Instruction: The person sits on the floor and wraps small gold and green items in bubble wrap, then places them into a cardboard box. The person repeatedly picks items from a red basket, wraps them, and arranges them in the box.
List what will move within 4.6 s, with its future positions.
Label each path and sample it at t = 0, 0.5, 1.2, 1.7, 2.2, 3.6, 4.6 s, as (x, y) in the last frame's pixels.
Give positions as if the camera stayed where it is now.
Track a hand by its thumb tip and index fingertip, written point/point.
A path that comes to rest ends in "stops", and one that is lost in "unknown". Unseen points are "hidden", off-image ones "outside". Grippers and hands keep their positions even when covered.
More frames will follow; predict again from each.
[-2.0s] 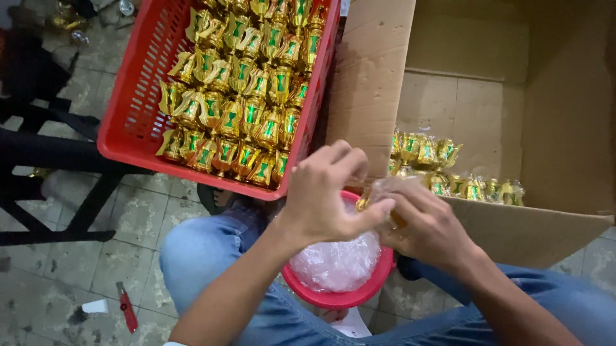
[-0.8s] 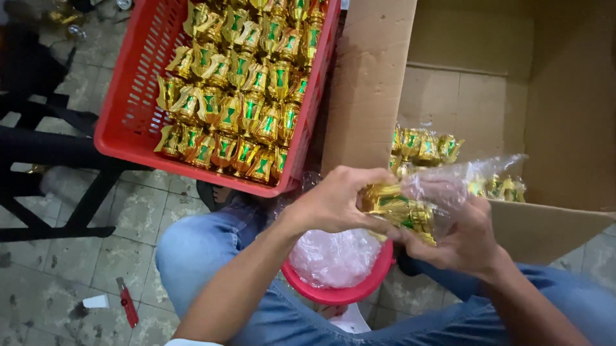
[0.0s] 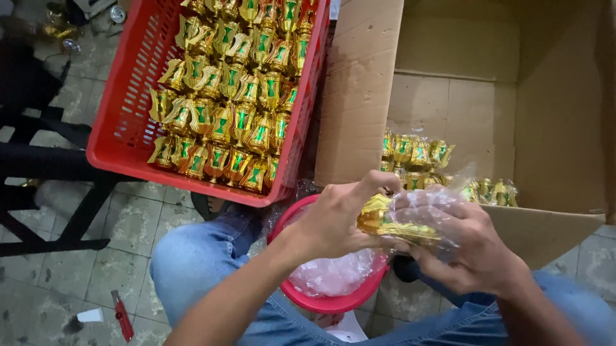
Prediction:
gold and green trophy piece: (397, 219) (403, 217) (411, 233) (413, 238) (404, 261) (406, 223) (405, 250)
clear plastic wrapper: (429, 213) (441, 208) (449, 218) (444, 226) (429, 259) (428, 212) (436, 251)
left hand: (401, 252)/(394, 189) (405, 245)/(408, 203) (397, 223)/(395, 212) (395, 220)/(397, 214) (394, 243)/(398, 233) (397, 222)/(399, 189) (400, 249)/(413, 204)
right hand: (411, 247)/(395, 218) (421, 245)/(417, 210) (474, 189)/(468, 173) (477, 197)/(498, 209) (464, 245)/(441, 221) (473, 261)/(479, 223) (468, 237)/(453, 205)

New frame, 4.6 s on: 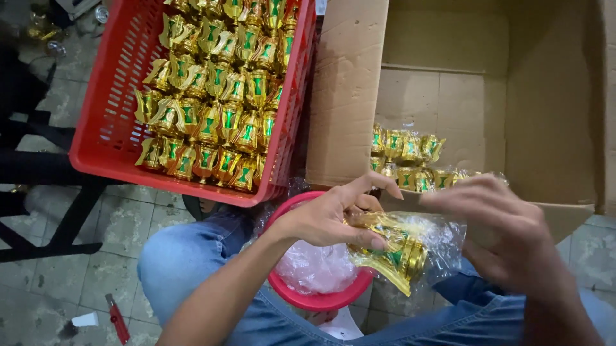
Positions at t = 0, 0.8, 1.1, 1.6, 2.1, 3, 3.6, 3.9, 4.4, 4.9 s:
gold and green trophy piece: (390, 246) (386, 240) (385, 246) (384, 198) (387, 179) (381, 181) (385, 185) (384, 201) (381, 228) (372, 240)
clear plastic wrapper: (420, 246) (410, 240) (400, 245) (401, 197) (402, 173) (393, 178) (397, 180) (397, 205) (394, 233) (389, 245)
left hand: (384, 245)/(397, 199) (382, 247)/(399, 197) (380, 257)/(401, 213) (379, 219)/(376, 176) (353, 187)/(370, 164) (370, 190)/(371, 168) (367, 199)/(375, 164) (378, 221)/(385, 176) (369, 238)/(389, 202) (373, 253)/(391, 201)
right hand: (453, 232)/(437, 200) (439, 231)/(416, 200) (420, 218)/(418, 219) (451, 195)/(451, 171) (412, 202)/(417, 192) (404, 205)/(394, 207) (414, 204)/(408, 188) (446, 208)/(445, 182) (412, 208)/(424, 217) (413, 217)/(397, 222)

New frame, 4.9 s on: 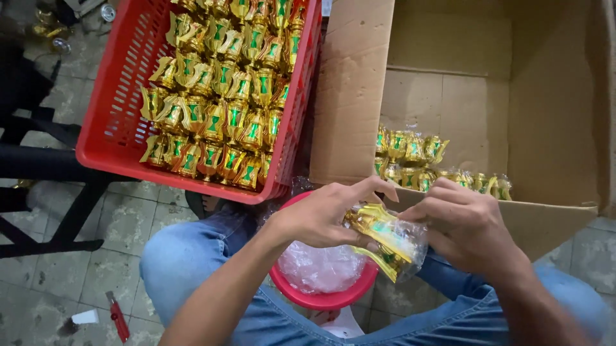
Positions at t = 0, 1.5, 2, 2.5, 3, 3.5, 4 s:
gold and green trophy piece: (381, 236) (393, 185) (392, 186) (405, 214) (392, 206) (457, 131) (453, 149)
clear plastic wrapper: (398, 242) (406, 184) (405, 182) (419, 207) (394, 196) (455, 124) (457, 145)
left hand: (382, 249)/(399, 198) (366, 197)/(383, 161) (370, 199)/(392, 170) (394, 222)/(398, 184) (383, 197)/(375, 188) (381, 172)/(366, 174) (372, 223)/(365, 217)
right hand: (420, 215)/(404, 219) (411, 216)/(405, 209) (418, 202)/(418, 194) (518, 209)/(496, 143) (401, 210)/(388, 188) (456, 151)/(461, 138) (451, 151)/(458, 137)

